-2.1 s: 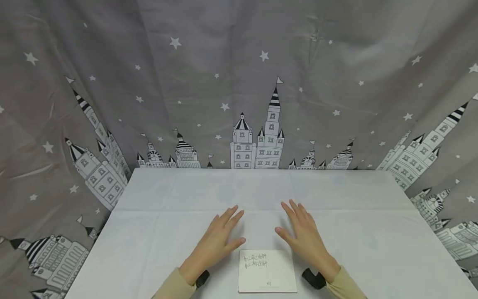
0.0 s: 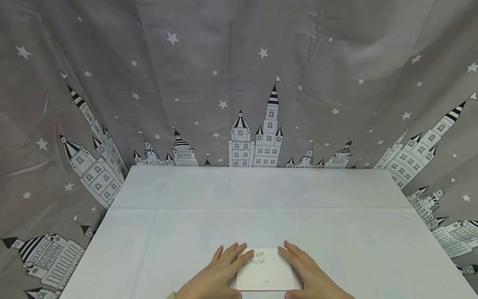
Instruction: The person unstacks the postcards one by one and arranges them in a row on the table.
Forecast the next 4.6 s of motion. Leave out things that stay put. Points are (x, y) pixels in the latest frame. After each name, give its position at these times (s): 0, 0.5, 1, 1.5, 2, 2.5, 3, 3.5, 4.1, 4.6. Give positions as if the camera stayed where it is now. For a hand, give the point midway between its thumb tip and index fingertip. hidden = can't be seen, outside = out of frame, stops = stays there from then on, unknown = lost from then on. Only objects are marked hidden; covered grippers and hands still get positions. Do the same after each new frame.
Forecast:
white postcard with handwriting: (264, 269) (265, 270) (266, 269) (261, 259) (252, 248) (242, 239) (231, 230) (223, 222) (217, 214) (213, 208)
left hand: (240, 271) (239, 271) (238, 270) (232, 259) (222, 249) (212, 241) (202, 231) (195, 223) (191, 215) (188, 209)
right hand: (271, 268) (273, 267) (272, 267) (268, 260) (261, 249) (252, 240) (240, 231) (232, 223) (226, 215) (222, 209)

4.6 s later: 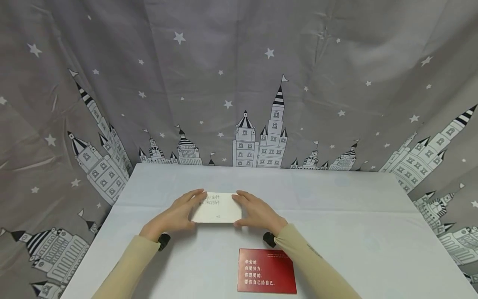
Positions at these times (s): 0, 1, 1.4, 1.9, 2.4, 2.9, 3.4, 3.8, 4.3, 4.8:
white postcard with handwriting: (217, 208) (211, 198) (209, 196) stops
left hand: (191, 208) (186, 199) (184, 196) (182, 196) unknown
right hand: (225, 209) (217, 200) (215, 198) stops

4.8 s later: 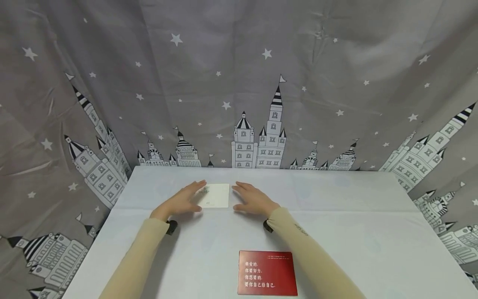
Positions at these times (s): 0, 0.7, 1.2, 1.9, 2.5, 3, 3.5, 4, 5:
left hand: (195, 195) (211, 203) unknown
right hand: (225, 196) (244, 198) (255, 206) (267, 226) (274, 251) (272, 268) (270, 272) (269, 275) (272, 272)

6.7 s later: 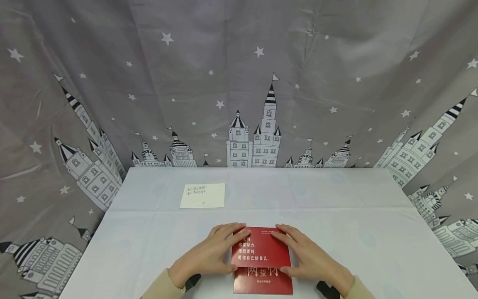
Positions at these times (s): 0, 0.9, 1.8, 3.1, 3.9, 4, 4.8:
red postcard with four lines of small text: (261, 247) (259, 239) (255, 225) (253, 209) (250, 201) (250, 201) (249, 196)
left hand: (235, 248) (232, 242) (231, 227) (229, 211) (228, 202) (228, 201) (227, 196)
right hand: (266, 250) (265, 241) (261, 227) (257, 211) (254, 202) (254, 202) (252, 197)

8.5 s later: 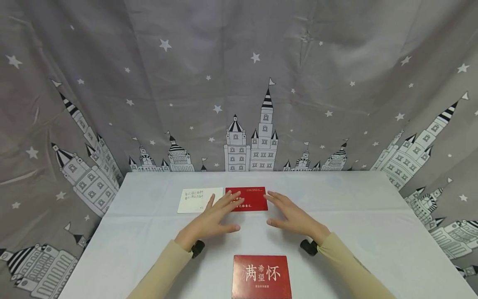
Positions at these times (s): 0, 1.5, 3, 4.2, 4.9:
red postcard with large characters 满怀希望: (261, 277) (261, 277) (261, 277) (261, 275) (262, 266)
right hand: (257, 208) (267, 265) (264, 277) (266, 276) (269, 267)

